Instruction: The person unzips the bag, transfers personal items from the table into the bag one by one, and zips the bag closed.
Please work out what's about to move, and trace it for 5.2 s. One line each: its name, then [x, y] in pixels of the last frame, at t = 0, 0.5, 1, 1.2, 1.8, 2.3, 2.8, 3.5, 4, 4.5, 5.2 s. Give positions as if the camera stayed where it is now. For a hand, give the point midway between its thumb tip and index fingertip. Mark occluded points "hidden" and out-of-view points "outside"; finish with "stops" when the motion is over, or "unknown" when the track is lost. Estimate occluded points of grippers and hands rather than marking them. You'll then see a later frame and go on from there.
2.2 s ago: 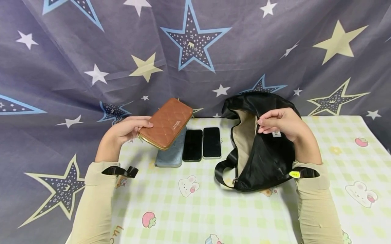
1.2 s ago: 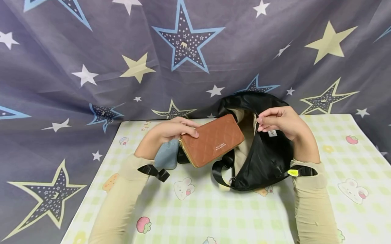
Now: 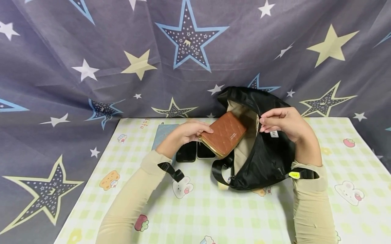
brown quilted wallet: [224, 134] [228, 138] [236, 139] [237, 141] [241, 141] [242, 139] [245, 140] [246, 140] [247, 139] [249, 140] hidden
black shoulder bag: [258, 141] [258, 143] [259, 143] [259, 144] [259, 145] [259, 145] [259, 146] [262, 146] [261, 145] [261, 145] [265, 147]
left hand: [208, 132] [214, 134] [221, 137] [220, 139] [228, 143] [234, 142] [242, 139] [245, 138] [243, 138] [244, 142] [248, 142]
right hand: [254, 121] [254, 122] [255, 121] [255, 123] [253, 124] [251, 124] [247, 127] [246, 127] [252, 124] stops

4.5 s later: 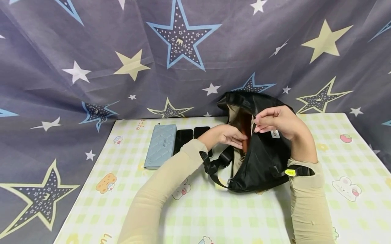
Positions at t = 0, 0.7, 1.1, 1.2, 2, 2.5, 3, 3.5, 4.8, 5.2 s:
left hand: [240, 141] [244, 141] [246, 137] [244, 141] [242, 144] [222, 121] [173, 115] [149, 127] [154, 141] [154, 141]

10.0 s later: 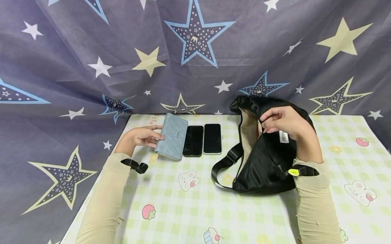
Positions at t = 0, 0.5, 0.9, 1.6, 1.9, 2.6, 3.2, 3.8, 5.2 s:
light blue wallet: [172, 136] [173, 133] [181, 132] [202, 138] [213, 139] [235, 147] [235, 151] [240, 146] [251, 141]
left hand: [160, 133] [160, 128] [167, 128] [189, 130] [199, 130] [223, 137] [219, 145] [223, 139] [240, 142]

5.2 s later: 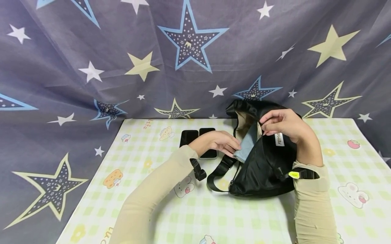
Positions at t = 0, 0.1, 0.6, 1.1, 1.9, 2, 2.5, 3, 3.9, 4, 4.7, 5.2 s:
left hand: [235, 146] [236, 146] [243, 150] [248, 155] [237, 145] [234, 142] [207, 134] [187, 132] [184, 137] [184, 138] [185, 141] [182, 139]

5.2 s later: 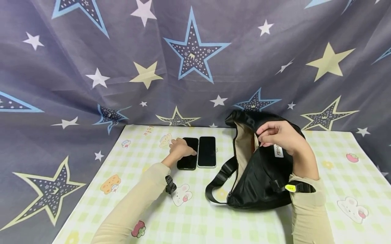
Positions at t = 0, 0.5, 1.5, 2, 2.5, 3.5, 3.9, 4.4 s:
black smartphone with dark edges: [188, 153] [186, 154] [189, 151] [191, 149] [191, 147] [191, 142] [188, 142] [186, 141]

